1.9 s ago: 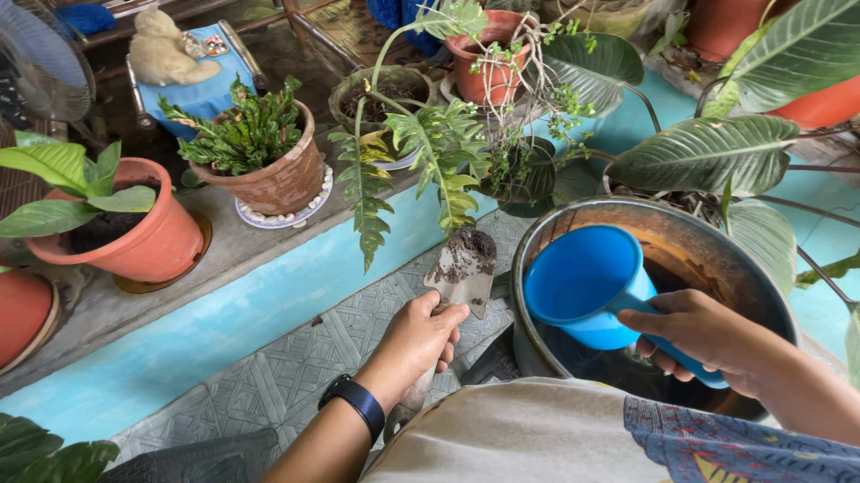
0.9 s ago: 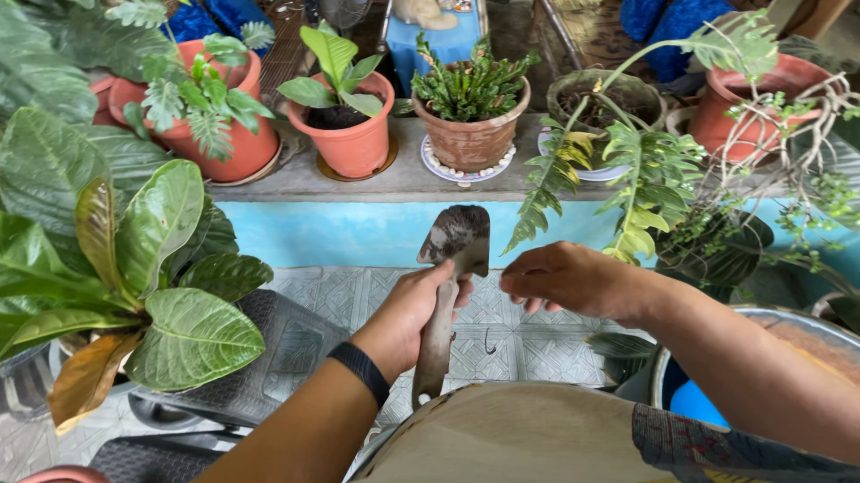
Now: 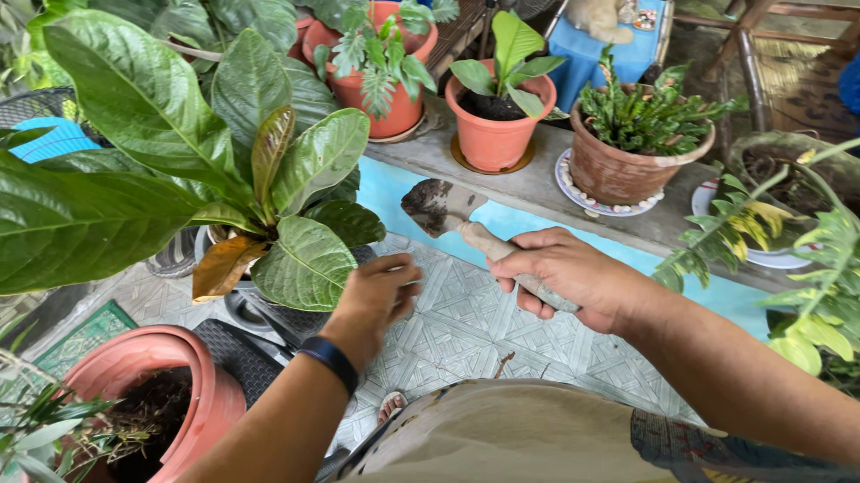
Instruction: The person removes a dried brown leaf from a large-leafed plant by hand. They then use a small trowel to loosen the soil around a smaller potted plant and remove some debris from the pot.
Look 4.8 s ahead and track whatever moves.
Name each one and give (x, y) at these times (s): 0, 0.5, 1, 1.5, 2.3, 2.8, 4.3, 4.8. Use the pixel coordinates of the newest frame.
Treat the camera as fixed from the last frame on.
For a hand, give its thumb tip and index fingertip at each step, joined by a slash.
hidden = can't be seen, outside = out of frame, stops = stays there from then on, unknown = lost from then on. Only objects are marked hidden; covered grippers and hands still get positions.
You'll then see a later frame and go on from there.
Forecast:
small garden trowel: (481, 239) (418, 240) (362, 239) (341, 229) (336, 229) (333, 223) (361, 190) (367, 187)
dried brown leaf: (224, 266) (212, 269) (217, 262) (233, 254) (245, 250) hidden (226, 334) (266, 228)
left hand: (410, 267)/(412, 262) (296, 253)/(299, 252) (273, 286)/(275, 264) (252, 300)/(250, 265) (280, 285)/(273, 263) (284, 283)/(285, 260) (288, 286)/(292, 275) (289, 255)/(281, 256)
right hand: (495, 267)/(504, 282) (437, 272)/(449, 285) (381, 275)/(388, 283) (356, 260)/(368, 271) (349, 259)/(362, 268) (345, 253)/(356, 258) (387, 202)/(397, 207) (390, 194)/(411, 205)

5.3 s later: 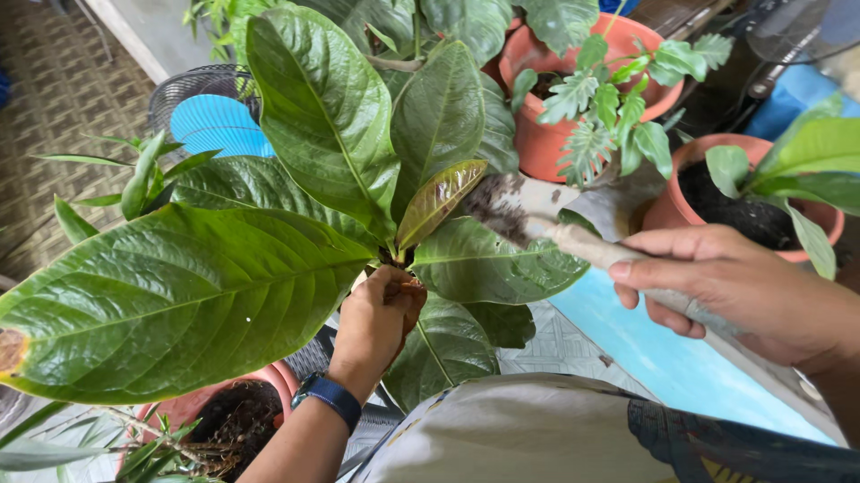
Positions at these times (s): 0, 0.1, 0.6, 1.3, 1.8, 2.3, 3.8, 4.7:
small garden trowel: (575, 240) (588, 236) (632, 199) (787, 94) (742, 70) (678, 78) stops
dried brown leaf: (408, 298) (415, 301) (414, 339) (537, 252) (587, 185) (600, 184) (616, 105) (603, 88)
left hand: (408, 294)/(412, 280) (414, 294)/(417, 286) (430, 264)/(431, 261) (537, 153)/(540, 153) (570, 75)/(565, 67) (582, 90)/(581, 84) (606, 132)/(596, 130) (614, 130)/(563, 121)
right hand: (623, 270)/(612, 282) (628, 266)/(633, 288) (675, 223)/(656, 240) (778, 107)/(741, 132) (716, 72)/(695, 91) (662, 74)/(652, 103) (624, 135)/(631, 68) (637, 129)/(621, 111)

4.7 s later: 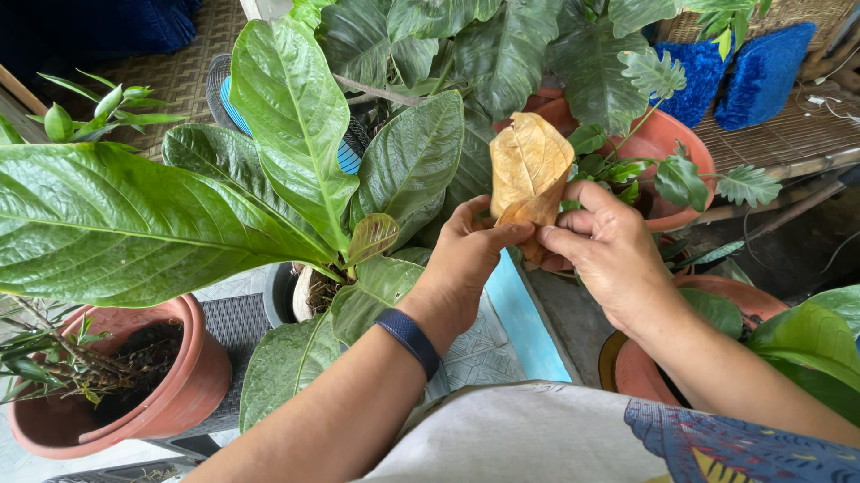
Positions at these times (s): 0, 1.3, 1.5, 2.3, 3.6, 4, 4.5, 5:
dried brown leaf: (529, 177) (543, 199) (553, 207) (543, 221) (499, 223) (496, 211) (455, 247) hidden
left hand: (527, 225)/(497, 197) (553, 231)/(551, 200) (560, 266)/(543, 183) (525, 209)/(524, 202) (518, 235)/(482, 191) (507, 228)/(480, 186) (441, 253)/(443, 196) (303, 306)/(321, 292)
right hand: (545, 232)/(539, 207) (549, 226)/(546, 216) (560, 225)/(554, 216) (539, 214)/(524, 195) (510, 206)/(499, 211) (518, 210)/(496, 205) (511, 221)/(496, 222) (467, 233)/(458, 238)

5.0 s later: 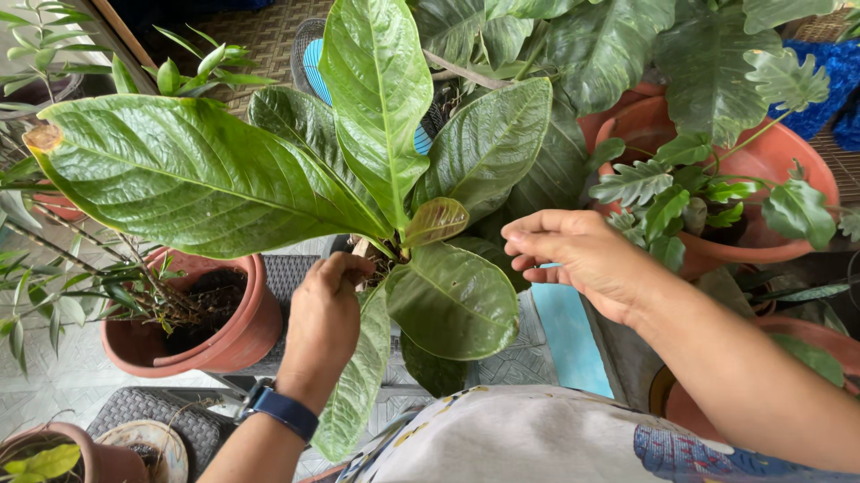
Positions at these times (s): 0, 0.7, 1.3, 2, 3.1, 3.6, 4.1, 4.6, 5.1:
dried brown leaf: hidden hidden hidden (301, 322) (278, 328) (264, 373) (276, 273) (314, 276) hidden
left hand: (342, 280)/(361, 268) (344, 256)/(358, 244) (310, 287)/(325, 277) (288, 309)/(285, 296) (283, 326)/(276, 308) (272, 367)/(267, 368) (288, 282)/(267, 260) (316, 277)/(315, 267) (344, 266)/(342, 252)
right hand: (518, 235)/(507, 238) (447, 234)/(459, 201) (356, 210)/(343, 192) (358, 241)/(342, 230) (375, 245)/(369, 229) (370, 250)/(357, 235) (334, 315)/(296, 274) (347, 258)/(338, 191) (381, 278)/(371, 252)

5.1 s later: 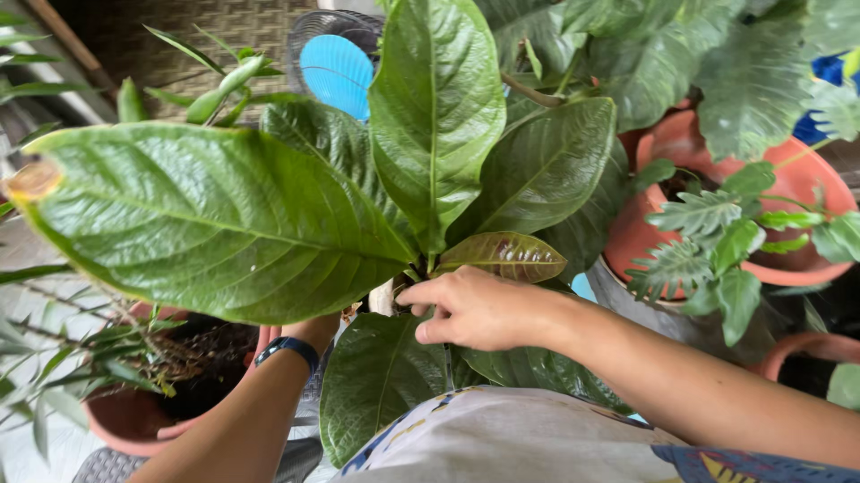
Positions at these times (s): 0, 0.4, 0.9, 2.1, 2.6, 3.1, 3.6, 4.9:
dried brown leaf: hidden hidden hidden (340, 324) (432, 287) (459, 288) (471, 279) (593, 302)
left hand: (337, 292)/(334, 276) (327, 298)/(329, 286) (348, 294)/(341, 284) (326, 326)/(331, 313) (415, 298)/(409, 276) (475, 305)/(461, 273) (450, 281)/(449, 280) (595, 287)/(585, 285)
right hand: (420, 336)/(398, 300) (438, 300)/(427, 270) (446, 301)/(435, 269) (521, 325)/(500, 290) (467, 342)/(445, 237) (475, 274)/(463, 263) (470, 307)/(458, 274) (602, 293)/(591, 271)

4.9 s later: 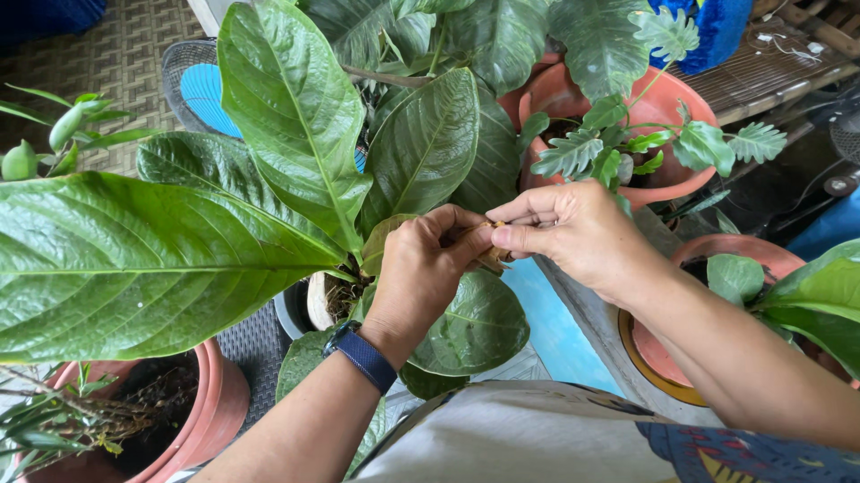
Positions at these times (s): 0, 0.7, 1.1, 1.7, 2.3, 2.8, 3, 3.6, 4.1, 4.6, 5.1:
small garden trowel: (623, 169) (623, 169) (624, 150) (624, 136) (568, 91) (629, 104) (659, 111) (738, 129) (751, 152) (754, 132) (771, 155)
dried brown leaf: (494, 247) (465, 241) (380, 251) (283, 322) (260, 388) hidden hidden hidden hidden hidden hidden
left hand: (489, 232)/(485, 233) (458, 232)/(452, 230) (371, 247)/(368, 243) (272, 323)/(264, 321) (248, 387)/(232, 385) (277, 336)/(273, 333) (320, 267)/(319, 276) (500, 209)/(500, 198) (552, 295)/(508, 302) (639, 216)/(623, 232) (462, 214)/(458, 212)
right hand: (499, 236)/(490, 220) (476, 221)/(466, 213) (620, 172)/(610, 140) (607, 158)/(607, 138) (640, 144)/(640, 128) unknown

